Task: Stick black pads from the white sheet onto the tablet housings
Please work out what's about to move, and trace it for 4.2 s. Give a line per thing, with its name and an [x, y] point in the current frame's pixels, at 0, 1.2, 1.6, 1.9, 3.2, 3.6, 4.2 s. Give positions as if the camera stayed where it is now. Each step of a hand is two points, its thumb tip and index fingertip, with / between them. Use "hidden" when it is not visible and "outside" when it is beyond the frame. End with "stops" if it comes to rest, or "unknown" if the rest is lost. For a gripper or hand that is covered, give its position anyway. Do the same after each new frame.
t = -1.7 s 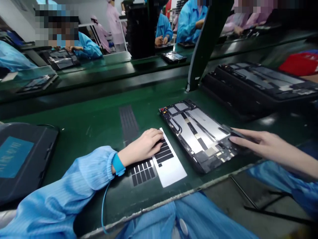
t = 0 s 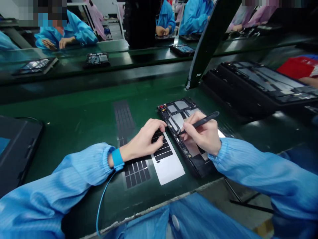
black tweezers: [200, 123] [197, 103] [135, 114] [135, 113] [177, 111] stops
left hand: [161, 139]/[165, 135] [146, 136]/[158, 132] [127, 130]/[126, 125] [129, 129]/[125, 125] [165, 147]/[165, 150] [165, 148]/[166, 151] [166, 152]/[169, 156]
right hand: [183, 125]/[189, 131] [171, 111]/[173, 108] [127, 119]/[131, 120] [129, 118]/[133, 119] [170, 112]/[174, 117] [170, 112]/[174, 117] [172, 110]/[176, 115]

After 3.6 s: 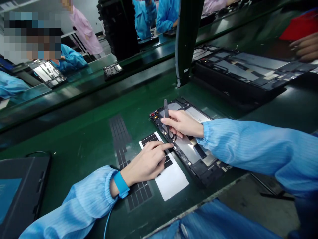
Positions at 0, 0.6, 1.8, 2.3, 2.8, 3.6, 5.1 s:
black tablet housing: [192, 141] [192, 141] [201, 140] [169, 104] [82, 112] [45, 127] [45, 127]
black tweezers: [167, 116] [168, 114] [200, 102] [185, 106] [171, 111] [170, 110] hidden
left hand: [163, 159]/[164, 163] [165, 163]/[169, 166] [173, 130]/[164, 142] [137, 95]/[128, 103] [83, 106]/[85, 107] [162, 161]/[167, 148] [163, 153]/[164, 145]
right hand: [161, 120]/[166, 123] [162, 118]/[168, 121] [195, 105]/[200, 112] unknown

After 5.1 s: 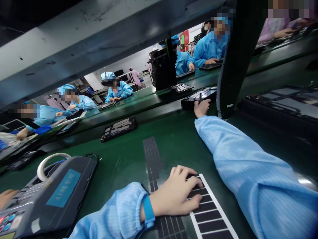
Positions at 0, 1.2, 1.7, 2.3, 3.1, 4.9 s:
black tablet housing: hidden [207, 138] [221, 155] [247, 187] stops
black tweezers: hidden [245, 127] [241, 162] outside [219, 231] hidden
left hand: [201, 199]/[201, 188] [191, 189]/[198, 185] [250, 224]/[276, 226] [202, 219]/[194, 190] [215, 189]/[222, 195] [176, 181]/[178, 182]

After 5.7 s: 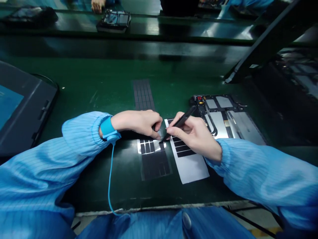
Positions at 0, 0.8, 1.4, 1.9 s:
black tweezers: [179, 123] [228, 108] [227, 108] [230, 106]
left hand: [160, 139]/[154, 132] [197, 146]/[200, 146] [193, 147]/[199, 153] [192, 148]/[199, 155]
right hand: [167, 129]/[170, 129] [220, 106]/[220, 115] [218, 106]/[221, 114] [220, 104]/[223, 112]

